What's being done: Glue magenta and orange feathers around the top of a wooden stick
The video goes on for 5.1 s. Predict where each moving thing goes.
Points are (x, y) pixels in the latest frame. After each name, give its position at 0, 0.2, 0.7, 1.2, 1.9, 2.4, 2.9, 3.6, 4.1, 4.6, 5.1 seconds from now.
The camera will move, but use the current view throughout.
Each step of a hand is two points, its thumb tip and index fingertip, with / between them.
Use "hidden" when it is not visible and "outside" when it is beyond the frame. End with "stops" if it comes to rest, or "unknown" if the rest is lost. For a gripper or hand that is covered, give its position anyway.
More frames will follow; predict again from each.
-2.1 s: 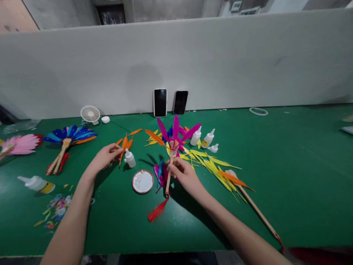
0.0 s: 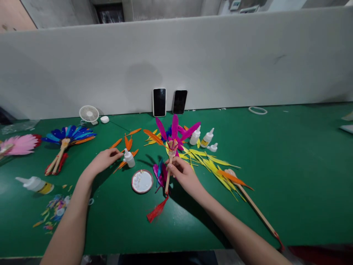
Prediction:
orange feather: (119, 155) (118, 155) (117, 145) (117, 146) (109, 123) (143, 144) (143, 147) (157, 152) (156, 154) (156, 155) (165, 155)
left hand: (123, 154)/(119, 159) (115, 161)/(113, 161) (118, 154)/(113, 155) (117, 153)/(116, 148) (110, 134)/(109, 127) (156, 152)/(154, 154) (158, 155)/(154, 157) (162, 163)/(158, 168) (163, 165)/(158, 173) (164, 166)/(161, 172) (168, 172)/(166, 176)
right hand: (168, 164)/(166, 165) (167, 164)/(166, 166) (167, 164)/(167, 166) (167, 164)/(167, 165) (169, 162)/(166, 161) (170, 161)/(167, 159) (165, 164)/(163, 163) (168, 163)/(166, 165) (162, 169)/(164, 173) (164, 167)/(167, 172) (165, 167)/(167, 168)

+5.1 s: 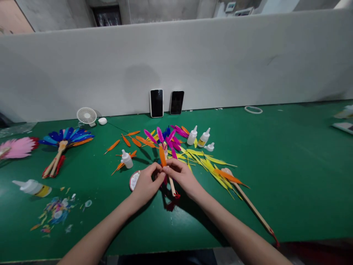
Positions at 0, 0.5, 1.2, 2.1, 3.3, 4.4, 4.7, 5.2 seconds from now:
wooden stick with feathers and red tassel: (167, 160) (171, 157) (169, 156) (168, 157) (174, 152) (171, 156) stops
orange feather: (162, 155) (173, 153) (170, 151) (166, 155) (177, 150) (171, 153) stops
left hand: (165, 172)/(163, 176) (167, 173)/(168, 176) (165, 174)/(164, 182) (165, 171)/(166, 174) (167, 173)/(168, 177) (169, 175)/(167, 182) stops
right hand: (162, 168)/(164, 168) (168, 160)/(174, 166) (166, 162)/(170, 167) (164, 165)/(169, 169) (171, 158)/(177, 164) (168, 162)/(173, 167) stops

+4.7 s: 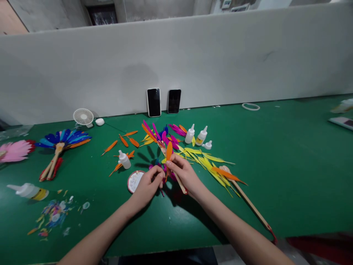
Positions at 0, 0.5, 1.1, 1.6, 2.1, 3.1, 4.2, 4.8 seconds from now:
wooden stick with feathers and red tassel: (168, 155) (167, 155) (167, 155) (166, 155) (167, 152) (167, 148) (159, 161) (160, 162)
orange feather: (169, 152) (168, 153) (168, 153) (167, 153) (172, 150) (169, 155) (179, 144) (188, 154)
left hand: (164, 172)/(163, 180) (166, 175)/(164, 182) (165, 175)/(164, 182) (164, 177)/(163, 182) (153, 169)/(151, 179) (107, 185)/(105, 190) (166, 161)/(165, 165) (167, 163)/(165, 169)
right hand: (164, 161)/(170, 167) (164, 162)/(170, 167) (164, 162)/(170, 167) (163, 163)/(169, 168) (167, 158)/(173, 166) (166, 165)/(170, 174) (177, 150)/(176, 153) (173, 156)/(175, 153)

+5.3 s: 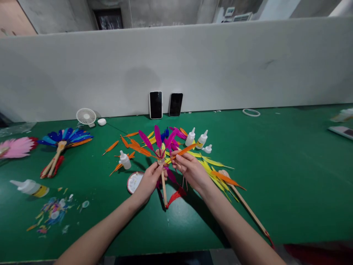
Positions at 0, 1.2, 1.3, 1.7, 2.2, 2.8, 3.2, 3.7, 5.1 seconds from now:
left hand: (168, 164)/(167, 167) (170, 168)/(173, 170) (170, 168)/(173, 170) (170, 168)/(168, 175) (170, 169)/(171, 172) (169, 168)/(168, 175) (170, 168)/(169, 173) (170, 168)/(169, 173) (169, 168)/(167, 178)
right hand: (175, 156)/(172, 154) (177, 152)/(180, 156) (176, 153)/(180, 156) (170, 157)/(172, 160) (169, 158)/(172, 161) (169, 159)/(172, 158) (169, 159)/(171, 158) (169, 159)/(172, 159) (167, 162)/(170, 159)

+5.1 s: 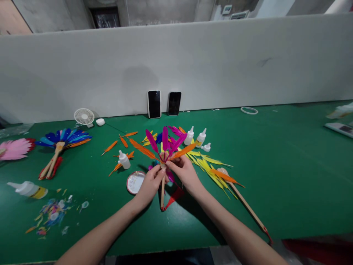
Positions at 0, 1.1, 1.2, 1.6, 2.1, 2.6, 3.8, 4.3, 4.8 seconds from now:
wooden stick with feathers and red tassel: (164, 164) (164, 164) (164, 164) (164, 164) (164, 164) (168, 139) (210, 126) (213, 125) (208, 127)
orange feather: (184, 151) (184, 151) (185, 151) (184, 149) (184, 148) (178, 114) (245, 111) (245, 110) (230, 113)
left hand: (168, 167)/(166, 177) (169, 168)/(166, 178) (169, 167)/(166, 178) (169, 167)/(167, 174) (170, 168)/(168, 174) (170, 139)/(172, 144) (160, 100)/(150, 89) (158, 103)/(144, 93) (153, 114)/(147, 104)
right hand: (165, 161)/(169, 158) (167, 160)/(171, 158) (166, 160)/(171, 158) (170, 155)/(171, 157) (170, 155)/(173, 158) (166, 157)/(167, 158) (196, 142)/(187, 145) (197, 140)/(190, 145) (195, 141)/(187, 146)

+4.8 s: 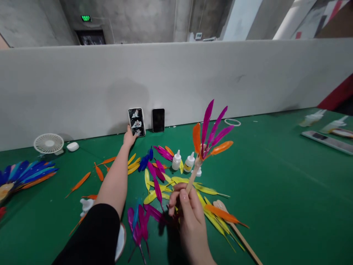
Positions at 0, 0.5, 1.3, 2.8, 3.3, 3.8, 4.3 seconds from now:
wooden stick with feathers and red tassel: (197, 164) (193, 165) (191, 164) (190, 165) (191, 165) (191, 164) (189, 168)
orange feather: (221, 148) (216, 148) (213, 147) (211, 147) (213, 147) (214, 147) (218, 150)
left hand: (138, 135)/(130, 124) (134, 127)/(132, 125) (140, 130)/(134, 128) (134, 115)/(133, 119) (136, 117)/(133, 120) (142, 123)/(131, 120) (148, 126)/(139, 125)

